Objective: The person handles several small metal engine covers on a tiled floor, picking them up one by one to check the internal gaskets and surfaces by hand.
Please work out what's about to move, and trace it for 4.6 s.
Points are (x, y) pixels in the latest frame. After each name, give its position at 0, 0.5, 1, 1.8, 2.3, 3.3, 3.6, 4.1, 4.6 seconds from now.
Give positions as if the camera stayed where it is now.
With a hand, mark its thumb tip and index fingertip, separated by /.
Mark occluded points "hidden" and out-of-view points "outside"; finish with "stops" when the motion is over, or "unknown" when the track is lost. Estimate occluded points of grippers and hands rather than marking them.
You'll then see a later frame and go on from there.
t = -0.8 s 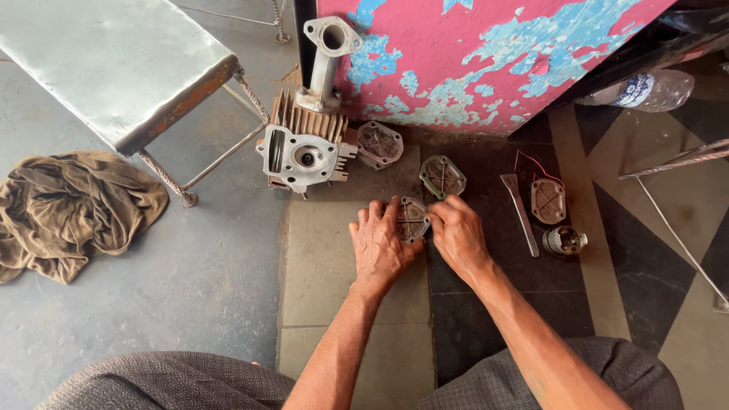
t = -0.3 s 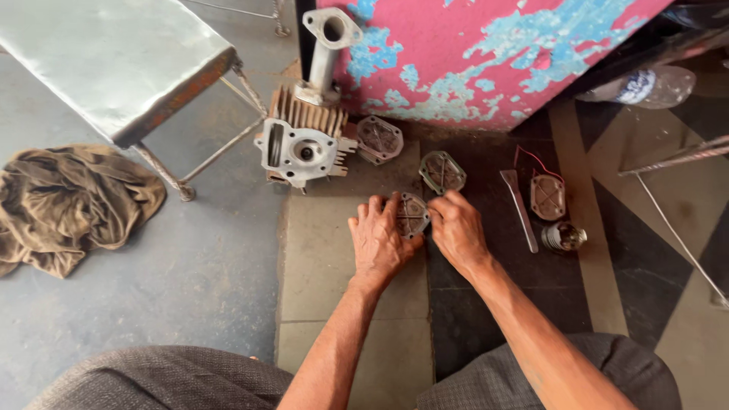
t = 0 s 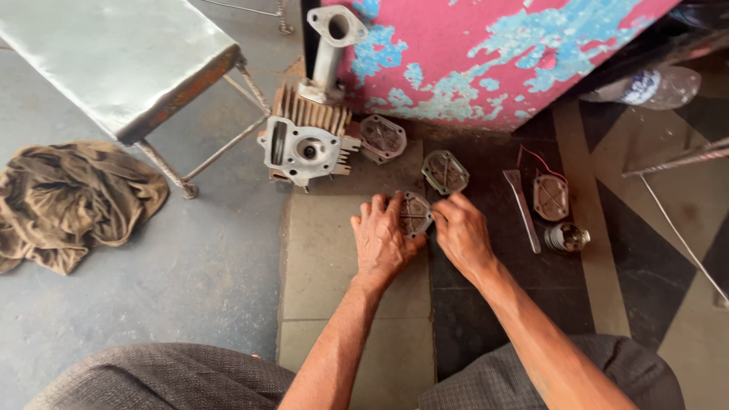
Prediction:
left hand: (418, 238)/(399, 192) (418, 239)/(398, 193) (417, 239)/(400, 194) (417, 241)/(399, 193) (416, 255)/(393, 191) (412, 247)/(397, 201) stops
right hand: (438, 213)/(435, 210) (437, 214)/(434, 209) (436, 214)/(434, 210) (435, 212)/(434, 209) (448, 228)/(444, 220) (430, 228)/(430, 216) (433, 228)/(432, 217) (431, 222)/(428, 212) (436, 228)/(431, 217)

